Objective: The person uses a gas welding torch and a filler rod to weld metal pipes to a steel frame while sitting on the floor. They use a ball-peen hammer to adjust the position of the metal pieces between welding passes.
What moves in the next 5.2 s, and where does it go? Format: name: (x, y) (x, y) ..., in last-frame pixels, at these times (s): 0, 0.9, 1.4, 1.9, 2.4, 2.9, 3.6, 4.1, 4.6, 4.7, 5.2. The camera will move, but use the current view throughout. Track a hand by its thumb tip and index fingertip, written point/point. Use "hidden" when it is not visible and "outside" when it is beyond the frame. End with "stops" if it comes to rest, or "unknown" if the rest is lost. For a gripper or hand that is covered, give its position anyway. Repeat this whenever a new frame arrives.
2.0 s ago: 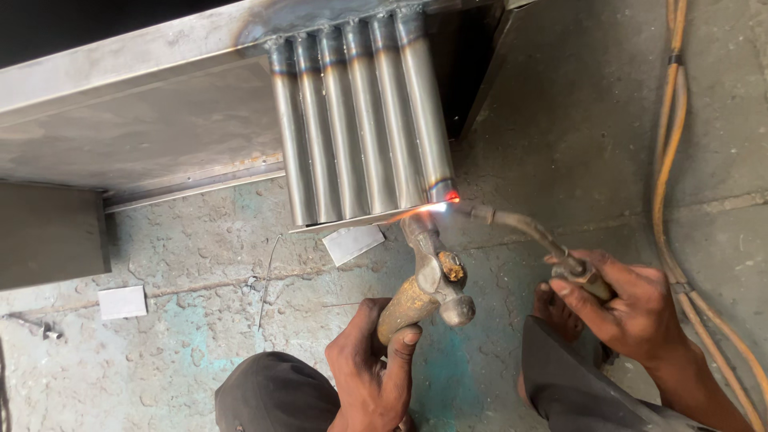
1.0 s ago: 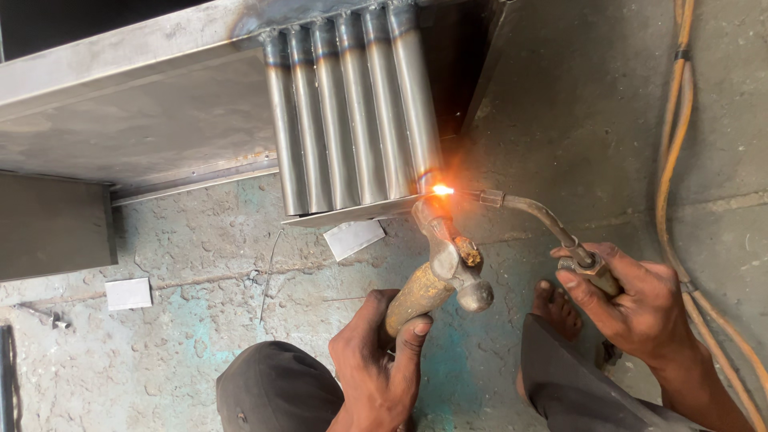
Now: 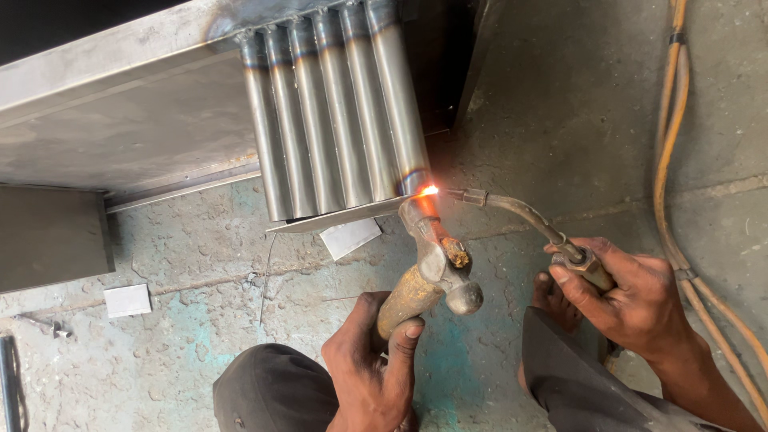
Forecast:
ball-peen hammer with wooden handle: (415, 292) (403, 287) (322, 305) (319, 306) (326, 309) (322, 313) (320, 316) (316, 315) (311, 321) stops
gas welding torch: (578, 258) (662, 236) (575, 272) (529, 270) (614, 328) (553, 309) (568, 311) (607, 299) (644, 299) (642, 302) (636, 292)
left hand: (418, 317)/(405, 302) (405, 314)/(387, 298) (334, 322)/(314, 308) (332, 324)/(310, 302) (338, 325)/(312, 300) (335, 328)/(314, 304) (330, 336)/(314, 304) (328, 336)/(314, 309) (324, 340)/(313, 313) (323, 341)/(312, 313) (319, 344)/(313, 320)
right hand: (558, 274)/(564, 249) (600, 259)/(613, 243) (562, 314)/(576, 268) (514, 313)/(538, 277) (573, 347)/(589, 317) (525, 339)/(543, 315) (529, 332)/(543, 298) (574, 330)/(589, 292) (602, 332)/(654, 288) (600, 336)/(656, 287) (592, 324)/(649, 302)

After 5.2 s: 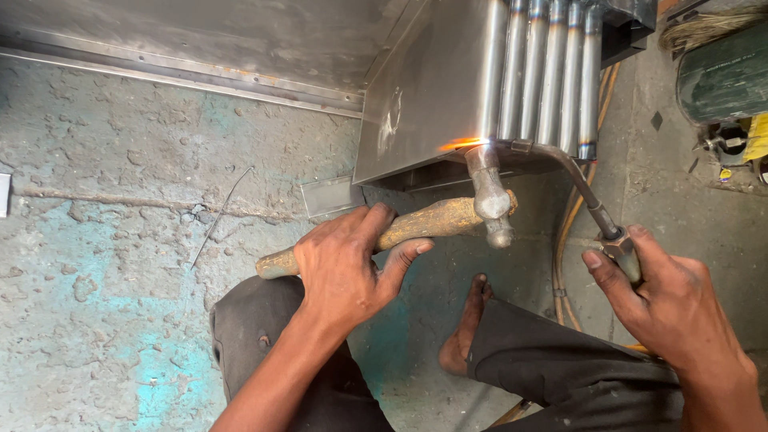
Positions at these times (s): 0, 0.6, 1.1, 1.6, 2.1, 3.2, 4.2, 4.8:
ball-peen hammer with wooden handle: (400, 232) (396, 233) (398, 233) (400, 234) (398, 235) (378, 224) stops
gas welding torch: (616, 240) (618, 241) (620, 241) (627, 244) (625, 245) (681, 228) (673, 225) (675, 230)
left hand: (431, 244)/(388, 234) (427, 244)/(387, 233) (428, 246)/(389, 231) (428, 248)/(388, 232) (426, 249)/(387, 233) (408, 237)/(371, 225) stops
right hand: (589, 258)/(614, 249) (589, 257)/(615, 254) (592, 260)/(617, 253) (597, 261)/(623, 256) (596, 264)/(621, 258) (651, 257)/(680, 257) (646, 256)/(679, 252) (645, 263)/(680, 262)

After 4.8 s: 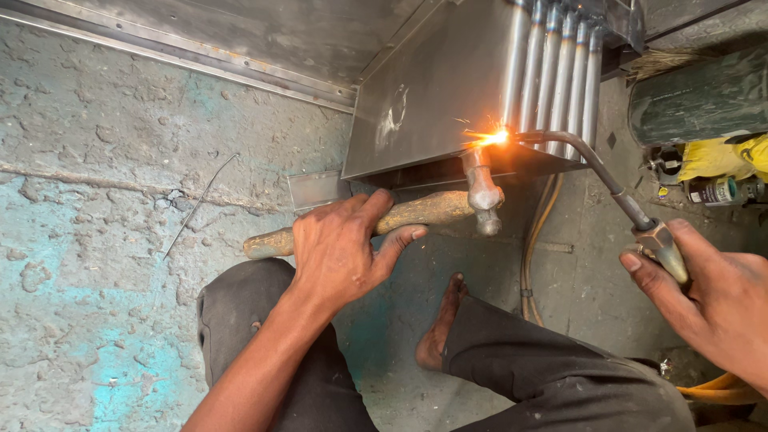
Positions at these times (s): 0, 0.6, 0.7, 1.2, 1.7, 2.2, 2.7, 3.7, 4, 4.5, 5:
ball-peen hammer with wooden handle: (391, 217) (391, 217) (390, 217) (331, 175) (392, 228) (390, 212) (399, 197) (471, 273) (471, 248) (482, 247) (482, 248)
gas welding torch: (650, 232) (644, 224) (641, 225) (686, 298) (655, 303) (630, 307) (608, 311) (540, 225) (536, 251) (512, 258) (510, 260)
left hand: (423, 230)/(384, 216) (425, 229)/(382, 215) (424, 229)/(383, 211) (331, 174)/(335, 211) (407, 235)/(358, 220) (402, 226)/(358, 201) (413, 218)/(372, 198) (460, 282)/(439, 257) (465, 262)/(434, 243) (472, 262)/(447, 244) (479, 266)/(449, 250)
right hand: (626, 260)/(654, 259) (624, 253)/(647, 246) (629, 253)/(649, 244) (698, 275)/(680, 281) (585, 330)/(573, 332) (553, 320)/(546, 323) (608, 258)/(608, 260) (526, 235)/(528, 227) (520, 266)/(523, 248) (504, 278)/(508, 254) (502, 277)/(503, 256)

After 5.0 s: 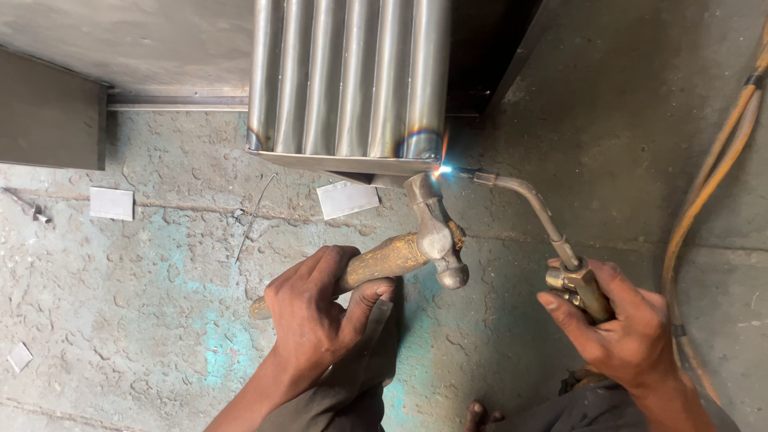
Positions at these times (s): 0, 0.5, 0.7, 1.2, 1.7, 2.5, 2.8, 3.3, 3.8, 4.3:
ball-peen hammer with wooden handle: (372, 265) (374, 265) (374, 264) (372, 266) (371, 267) (292, 299) (296, 335) (266, 344) stops
gas welding torch: (576, 272) (570, 271) (570, 272) (569, 270) (568, 273) (578, 213) (532, 208) (635, 211) (629, 238) (575, 244)
thin filler rod: hidden hidden hidden hidden hidden (356, 226) (356, 226) (334, 266) (351, 255) (316, 236)
left hand: (393, 286)/(358, 261) (394, 285)/(360, 260) (394, 286)/(359, 261) (394, 286)/(358, 262) (393, 289)/(358, 263) (312, 294)/(296, 303) (309, 321)/(297, 325) (314, 271)/(320, 258) (344, 256)/(346, 248) (321, 243)/(322, 231)
right hand: (548, 297)/(566, 264) (550, 291)/(561, 265) (551, 291)/(562, 265) (550, 292)/(561, 265) (549, 295)/(559, 267) (561, 235)/(551, 231) (517, 223)/(512, 226) (594, 237)/(605, 238) (599, 256)/(604, 284) (551, 263)/(570, 288)

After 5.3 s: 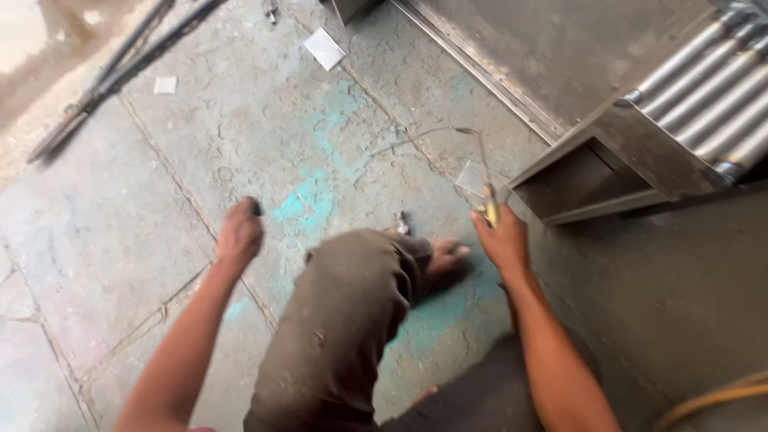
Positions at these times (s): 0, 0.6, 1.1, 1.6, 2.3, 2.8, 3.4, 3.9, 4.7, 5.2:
ball-peen hammer with wooden handle: (402, 224) (402, 224) (402, 224) (402, 224) (402, 224) (402, 224) (402, 224) (402, 224) (398, 160) (543, 21)
gas welding torch: (490, 198) (476, 182) (488, 204) (497, 207) (484, 192) (524, 185) outside outside (628, 361) (598, 285)
metal spark lighter: (271, 10) (271, 10) (271, 10) outside (425, 141) (418, 150) stops
thin filler rod: hidden (202, 143) hidden hidden (368, 163) (318, 159) hidden hidden hidden hidden
left hand: (252, 221)/(254, 219) (237, 126)/(236, 116) (253, 33)/(244, 14) (272, 51)/(265, 29) (409, 174)/(421, 157) (364, 167)/(367, 147) outside (476, 154)/(478, 158) (405, 185)/(418, 183) (532, 76)/(558, 58)
right hand: (471, 213)/(488, 214) (463, 190)/(478, 203) (470, 201)/(492, 214) (482, 205)/(501, 221) (463, 204)/(479, 210) (495, 198)/(514, 199) outside outside (639, 331)/(615, 338) (584, 258)/(589, 277)

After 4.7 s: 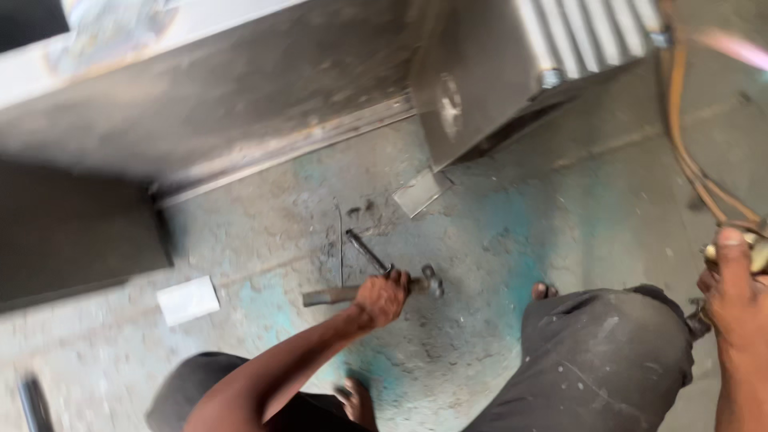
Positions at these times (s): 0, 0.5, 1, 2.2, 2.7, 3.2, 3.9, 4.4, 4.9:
ball-peen hammer with wooden handle: (378, 290) (427, 120) (465, 128) (458, 126) (461, 125) (461, 127) (457, 128) (457, 121) (474, 110)
gas welding torch: (750, 252) (689, 246) (589, 253) (571, 243) (573, 244) (571, 247) (597, 274) (597, 269) (593, 264)
left hand: (401, 292)/(403, 276) (431, 165)/(428, 132) (470, 187)/(468, 144) (475, 184)/(472, 142) (475, 183)/(473, 141) (475, 184)/(471, 143) (471, 185)/(468, 146) (464, 180)/(462, 137) (464, 175)/(463, 130)
right hand: (726, 226)/(709, 240) (652, 238)/(665, 240) (570, 257)/(589, 247) (550, 241)/(569, 229) (550, 242)/(569, 232) (549, 243)/(567, 233) (566, 263)/(589, 256) (566, 257)/(587, 253) (566, 257)/(584, 251)

